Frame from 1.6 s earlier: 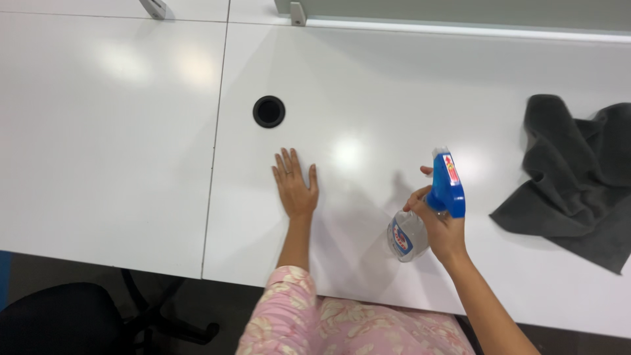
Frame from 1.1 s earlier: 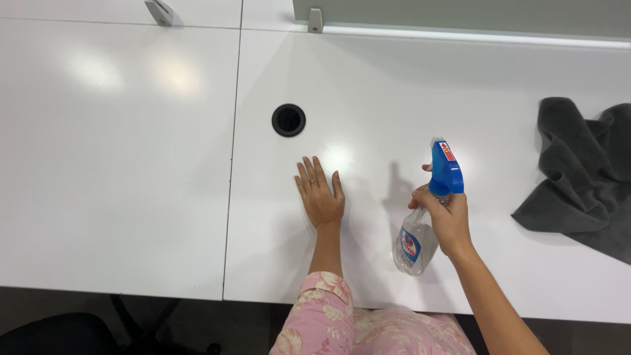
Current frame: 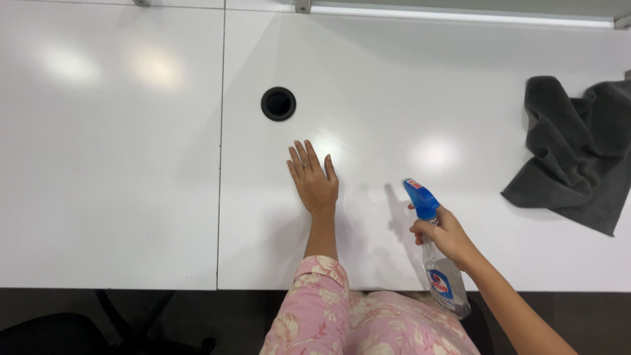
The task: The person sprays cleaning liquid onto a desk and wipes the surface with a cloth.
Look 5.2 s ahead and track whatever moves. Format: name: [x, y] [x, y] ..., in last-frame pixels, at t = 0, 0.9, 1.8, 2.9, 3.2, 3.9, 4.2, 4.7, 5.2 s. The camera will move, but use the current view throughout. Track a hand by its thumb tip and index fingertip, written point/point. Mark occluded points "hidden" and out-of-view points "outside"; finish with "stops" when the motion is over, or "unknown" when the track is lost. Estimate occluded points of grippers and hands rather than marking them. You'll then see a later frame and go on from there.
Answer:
clear spray bottle with blue trigger head: [438, 256] [495, 241] [514, 288] outside outside outside outside outside outside
left hand: [328, 156]/[305, 141] [331, 156]/[310, 141] [330, 153]/[308, 137] [319, 132]/[292, 130] [329, 129]/[301, 128] [341, 128]/[314, 126] [342, 127]/[316, 125] [337, 129]/[312, 125] [325, 132]/[312, 116]
right hand: [416, 227]/[411, 210] [470, 203]/[466, 190] [478, 242]/[474, 235] outside outside outside outside [581, 172]/outside [524, 131]/[520, 108]

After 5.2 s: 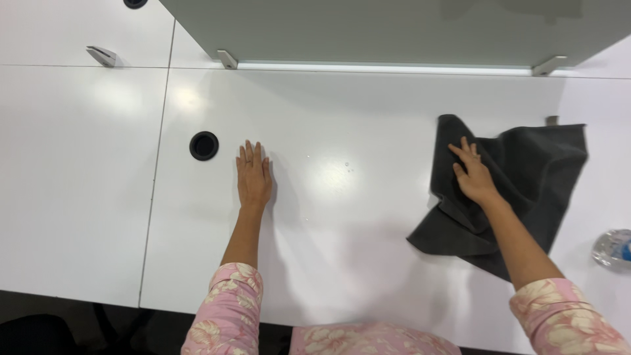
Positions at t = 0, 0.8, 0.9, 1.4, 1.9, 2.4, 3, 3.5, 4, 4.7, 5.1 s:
dark grey cloth: [505, 195] [452, 209] [457, 215] [439, 215] [412, 212] [416, 199] [420, 184] [442, 187] [442, 201] [392, 231] [391, 194]
left hand: [266, 158]/[257, 144] [202, 153]/[185, 143] [207, 152]/[189, 144] [219, 146]/[199, 140] [231, 147]/[205, 144] [250, 155]/[222, 154] [237, 141]/[210, 143] [210, 145]/[184, 148] [227, 148]/[204, 148] [245, 155]/[216, 153] [250, 157]/[223, 153]
right hand: [457, 164]/[452, 143] [383, 185]/[377, 169] [385, 181]/[381, 163] [356, 222]/[348, 206] [325, 173]/[321, 153] [328, 140]/[329, 117] [355, 133]/[360, 110] [413, 136]/[422, 115] [381, 167]/[393, 145] [323, 210]/[326, 187] [331, 132]/[338, 110]

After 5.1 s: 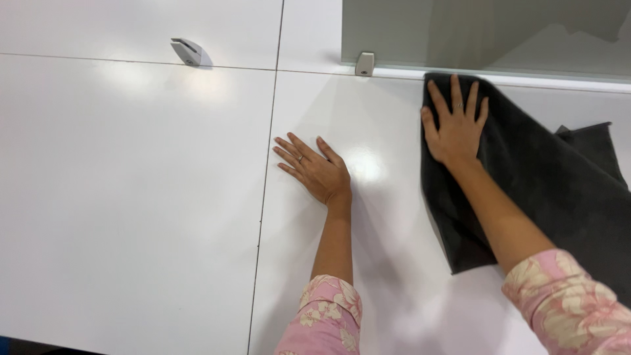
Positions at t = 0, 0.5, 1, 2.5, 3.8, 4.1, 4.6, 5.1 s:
dark grey cloth: [523, 187] [530, 217] [535, 213] [522, 253] [520, 240] [515, 252] [567, 233] [580, 254]
left hand: [319, 140]/[286, 135] [318, 139]/[285, 136] [306, 130]/[283, 126] [321, 196]/[297, 177] [315, 189]/[297, 174] [334, 186]/[317, 171] [352, 180]/[334, 164] [351, 180]/[335, 163]
right hand: [424, 110]/[431, 84] [417, 155]/[426, 128] [425, 211]/[433, 183] [402, 260]/[398, 234] [400, 279]/[390, 250] [407, 305]/[394, 276] [488, 278]/[484, 248] [487, 267]/[498, 243]

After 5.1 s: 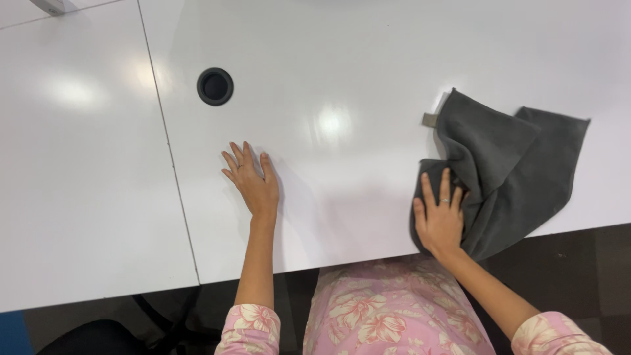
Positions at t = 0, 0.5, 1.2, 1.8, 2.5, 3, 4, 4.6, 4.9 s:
dark grey cloth: [493, 170] [462, 202] [458, 214] [453, 206] [421, 126] [418, 100] [432, 170] [541, 173] [522, 195]
left hand: [264, 155]/[247, 143] [262, 137]/[245, 121] [258, 140]/[247, 118] [263, 149]/[255, 125] [265, 151]/[257, 126] [267, 149]/[258, 123] [294, 163]/[277, 143] [348, 182]/[329, 157] [365, 174]/[341, 148]
right hand: [416, 202]/[423, 176] [350, 211]/[345, 187] [361, 242]/[367, 201] [355, 202]/[368, 155] [335, 108]/[356, 56] [333, 87]/[353, 37] [371, 205]/[380, 166] [504, 179]/[514, 150] outside

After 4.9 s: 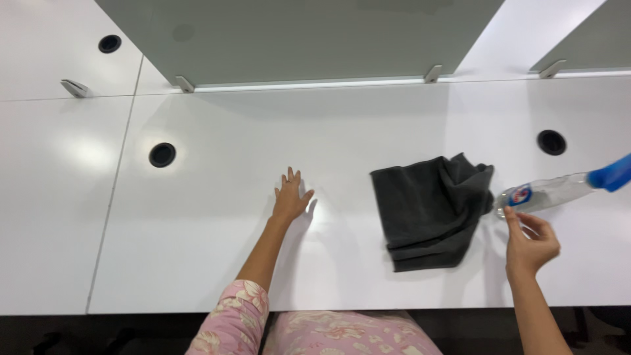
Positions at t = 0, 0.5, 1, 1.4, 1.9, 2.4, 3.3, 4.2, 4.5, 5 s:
clear spray bottle with blue trigger head: [554, 190] [553, 184] [516, 195] [425, 211] [491, 194] [405, 205] [337, 225] [360, 276] [377, 304] [393, 239]
dark grey cloth: [432, 210] [432, 210] [432, 210] [432, 210] [455, 215] [465, 207] stops
left hand: [313, 192]/[298, 171] [313, 188]/[294, 167] [343, 217]/[334, 188] [324, 218]/[314, 192] [291, 220]/[263, 194] [271, 212]/[235, 185] [275, 216]/[249, 183] [275, 216]/[247, 183] [274, 215]/[246, 182] [279, 212]/[251, 179]
right hand: [509, 210]/[520, 217] [549, 167]/[608, 143] [502, 172]/[518, 148] [427, 188]/[432, 161] [497, 170]/[508, 152] [395, 182]/[405, 165] [324, 201]/[330, 185] [341, 251]/[342, 239] [353, 277]/[356, 266] [384, 210]/[386, 195]

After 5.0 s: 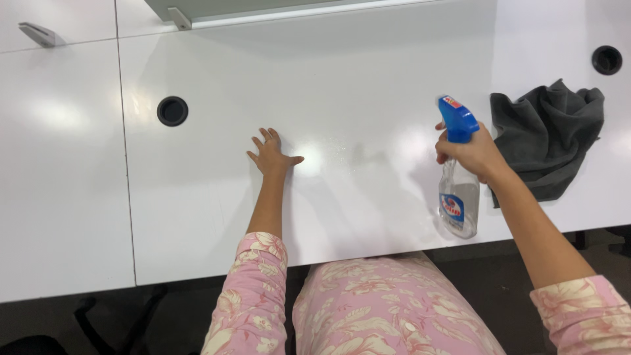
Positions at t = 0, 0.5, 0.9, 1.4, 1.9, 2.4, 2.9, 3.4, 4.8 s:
clear spray bottle with blue trigger head: [459, 177] [476, 201] [498, 220] [613, 167] outside outside outside outside hidden
dark grey cloth: [544, 140] [544, 140] [544, 140] [544, 140] [544, 140] [544, 140] [544, 140] [544, 140] [451, 109]
left hand: [304, 163]/[268, 129] [307, 158]/[271, 125] [306, 155]/[271, 124] [304, 139]/[271, 116] [319, 124]/[286, 110] [327, 127]/[296, 113] [326, 126]/[296, 111] [313, 121]/[290, 111] [257, 111]/[250, 101]
right hand: [439, 149]/[438, 133] [447, 171]/[448, 162] [471, 189]/[472, 179] [578, 145]/[596, 122] outside outside [628, 151]/outside [503, 154]/[514, 140] [349, 134]/[341, 112]

